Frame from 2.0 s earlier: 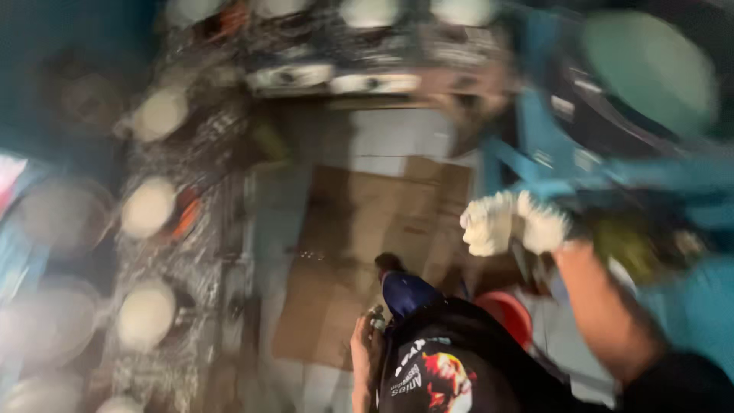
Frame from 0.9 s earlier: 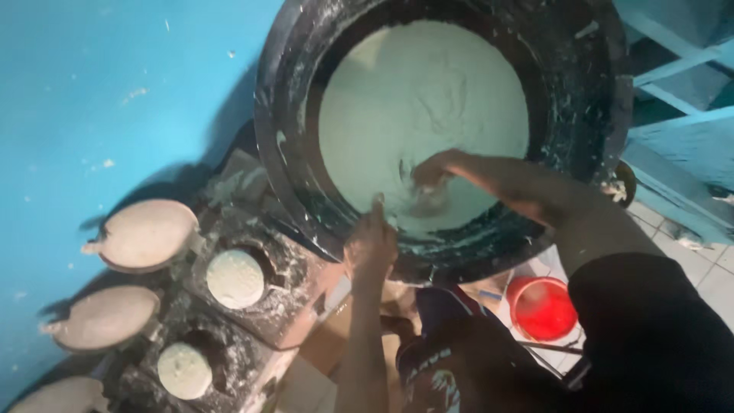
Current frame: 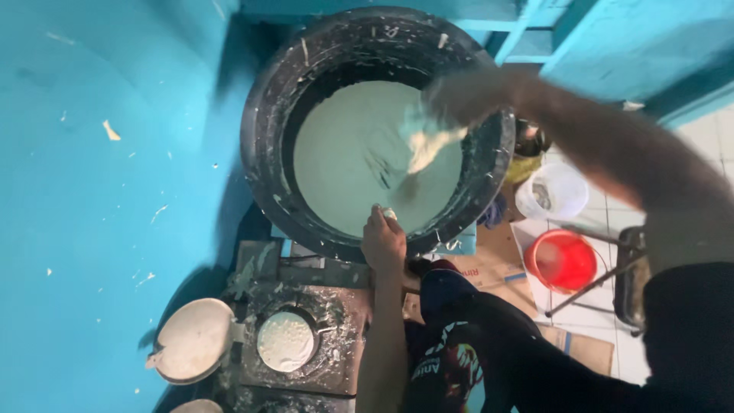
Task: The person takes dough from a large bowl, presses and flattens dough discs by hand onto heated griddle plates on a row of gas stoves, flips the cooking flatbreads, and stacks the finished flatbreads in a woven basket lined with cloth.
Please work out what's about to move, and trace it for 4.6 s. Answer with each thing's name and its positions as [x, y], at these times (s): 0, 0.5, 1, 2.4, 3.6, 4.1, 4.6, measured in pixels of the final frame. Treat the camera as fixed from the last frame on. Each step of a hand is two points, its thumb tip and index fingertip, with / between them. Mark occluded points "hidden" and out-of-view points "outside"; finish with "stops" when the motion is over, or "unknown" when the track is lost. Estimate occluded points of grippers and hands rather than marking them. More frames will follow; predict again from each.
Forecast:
lump of sticky white dough: [424, 132] [431, 72] [415, 121] [349, 276] [288, 352] [285, 344] [281, 344]
thin round flatbread stack: [286, 342] [286, 342] [286, 342] hidden outside stops
left hand: [387, 217]/[376, 205] [388, 216]/[376, 207] [350, 270]/[336, 262] outside outside outside outside
right hand: [446, 128]/[442, 133] [459, 70]/[429, 72] [408, 108]/[396, 113] [336, 286]/[328, 282] [298, 360]/[290, 355] [280, 353]/[272, 362] [282, 362]/[268, 358]

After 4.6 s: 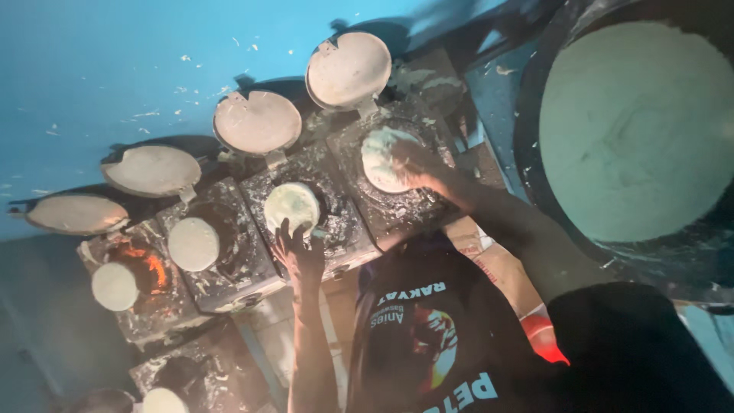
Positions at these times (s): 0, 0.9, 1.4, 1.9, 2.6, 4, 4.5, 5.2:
lump of sticky white dough: [387, 158] [449, 144] [428, 218] [302, 197] [327, 190] [329, 222] [264, 228] [228, 206]
thin round flatbread stack: [291, 209] [291, 204] [208, 281] [201, 235] [195, 243] [195, 243] [65, 346] [173, 404]
left hand: [315, 236]/[304, 225] [312, 188]/[279, 191] [201, 290]/[196, 278] [218, 258]/[208, 247] [225, 297]/[216, 288] [232, 241]/[207, 237] [78, 373]/[74, 365] outside/[185, 410]
right hand: [373, 169]/[367, 153] [447, 129]/[429, 124] [417, 201]/[399, 199] [288, 229]/[291, 213] [313, 214]/[320, 196] [338, 203]/[320, 214] [245, 217]/[246, 223] [220, 230]/[232, 205]

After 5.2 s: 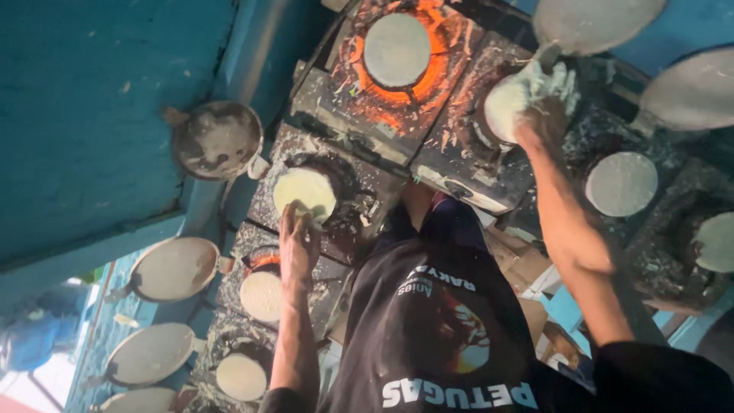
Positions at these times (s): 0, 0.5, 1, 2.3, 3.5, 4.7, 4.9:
lump of sticky white dough: [530, 96] [536, 100] [503, 108] [626, 152] [452, 64] [397, 38] [410, 20]
thin round flatbread: [397, 49] [397, 49] [397, 49] [397, 48] [292, 181] hidden hidden
left hand: [314, 231]/[309, 211] [323, 212]/[306, 185] [426, 93]/[400, 44] [410, 80]/[397, 43] [303, 198]/[302, 178] [334, 217]/[321, 203] [332, 214]/[319, 200]
right hand: [497, 105]/[521, 95] [494, 112]/[517, 99] [478, 124]/[491, 100] [682, 119]/[608, 113] [440, 56]/[428, 56] [380, 52]/[382, 49] [407, 45]/[410, 44]

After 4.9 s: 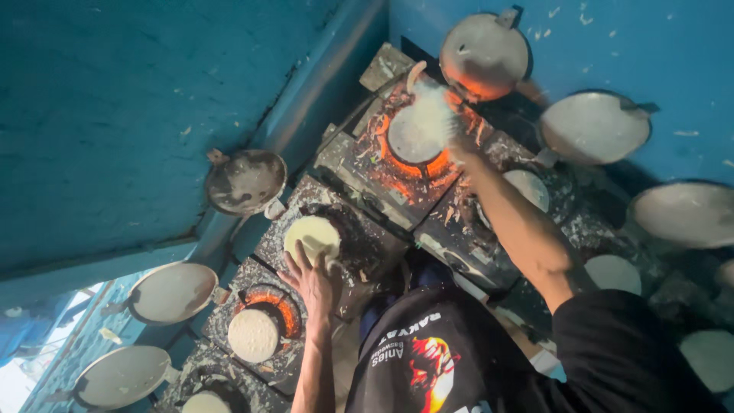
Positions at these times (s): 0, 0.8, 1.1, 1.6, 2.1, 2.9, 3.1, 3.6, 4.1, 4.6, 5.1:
lump of sticky white dough: [431, 112] [455, 153] [415, 197] [310, 235] [315, 237] [314, 229] [337, 191] [381, 212] [300, 307] [272, 317] [268, 320]
thin round flatbread stack: [312, 241] [302, 240] [211, 296] [249, 332] [251, 334] [251, 334] [251, 334] [254, 330] outside outside outside
left hand: [333, 265]/[323, 249] [312, 247]/[299, 243] [230, 312]/[216, 305] [278, 349]/[266, 338] [290, 343]/[272, 330] [282, 353]/[271, 337] [280, 359]/[272, 339] [263, 347]/[252, 336] outside outside outside/[223, 404]
right hand: [426, 131]/[428, 131] [437, 139]/[431, 141] [410, 169]/[386, 176] [294, 256]/[294, 234] [298, 256]/[300, 234] [299, 242]/[301, 223] [341, 183]/[331, 178] [382, 192]/[363, 198] [287, 311]/[283, 307] [274, 339]/[260, 323] [266, 342]/[252, 327]

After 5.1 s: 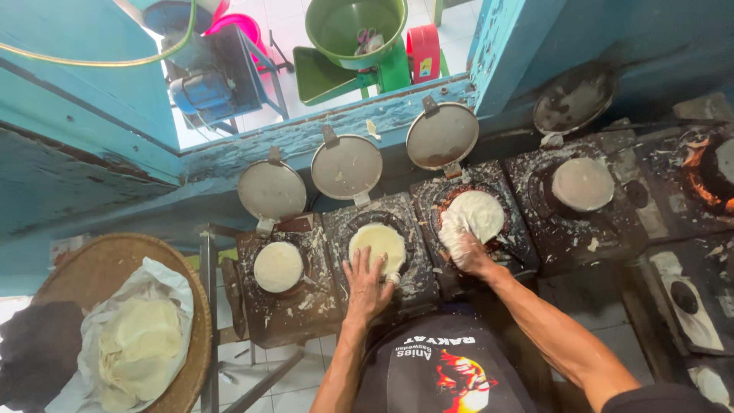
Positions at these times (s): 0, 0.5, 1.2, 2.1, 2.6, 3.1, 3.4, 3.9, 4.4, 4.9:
lump of sticky white dough: [470, 220] [476, 208] [514, 185] [500, 195] [534, 247] [516, 264] [447, 263] [387, 258] [382, 257] [364, 257]
thin round flatbread stack: [377, 249] [377, 249] [377, 249] [377, 249] [377, 249] [347, 245] [265, 231] [278, 264] stops
left hand: [392, 281]/[384, 254] [402, 263]/[384, 251] [405, 275]/[381, 258] [404, 261]/[374, 253] [402, 277]/[376, 262] [336, 249]/[335, 244] [271, 261]/[265, 247] [298, 302]/[290, 278] [303, 281]/[293, 269] [298, 290]/[287, 275]
right hand: [452, 237]/[446, 218] [463, 209]/[462, 193] [519, 176]/[506, 164] [520, 180]/[492, 181] [537, 215]/[501, 222] [524, 239]/[490, 236] [439, 253]/[426, 251] [382, 273]/[375, 257] [373, 277]/[366, 259] [363, 262]/[360, 248]

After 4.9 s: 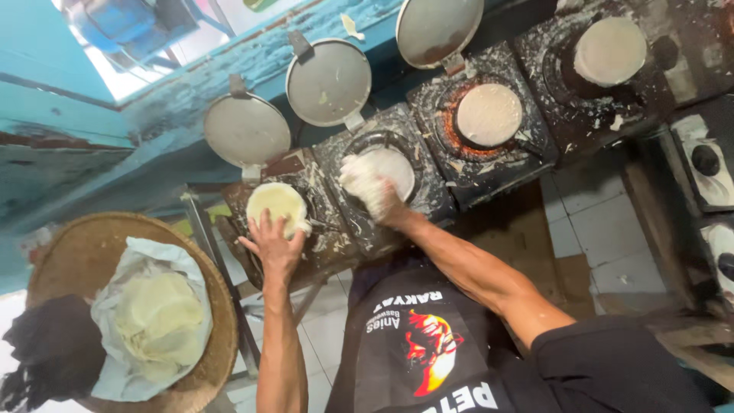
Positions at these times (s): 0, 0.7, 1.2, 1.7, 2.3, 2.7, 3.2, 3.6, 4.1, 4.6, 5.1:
lump of sticky white dough: [367, 184] [463, 201] [457, 210] [325, 260] [346, 245] [320, 269] [353, 206] [301, 197] [293, 228] [265, 227] [328, 217]
thin round flatbread stack: [276, 210] [276, 210] [267, 212] [131, 350] [140, 327] [162, 312] stops
left hand: [302, 231]/[286, 218] [301, 222]/[278, 221] [296, 213]/[280, 211] [127, 358]/[132, 343] [133, 351]/[137, 337] [149, 348]/[145, 350] [157, 324]/[143, 310] [169, 377]/[144, 370] [257, 320]/[252, 304] [303, 281]/[301, 262] [304, 333]/[304, 318]
right hand: [367, 189]/[360, 174] [455, 168]/[432, 170] [474, 174]/[446, 185] [321, 236]/[302, 241] [336, 223]/[323, 215] [304, 258]/[304, 236] [333, 196]/[329, 181] [298, 220]/[299, 210] [282, 239]/[287, 217] [270, 235]/[258, 221] [328, 197]/[316, 202]

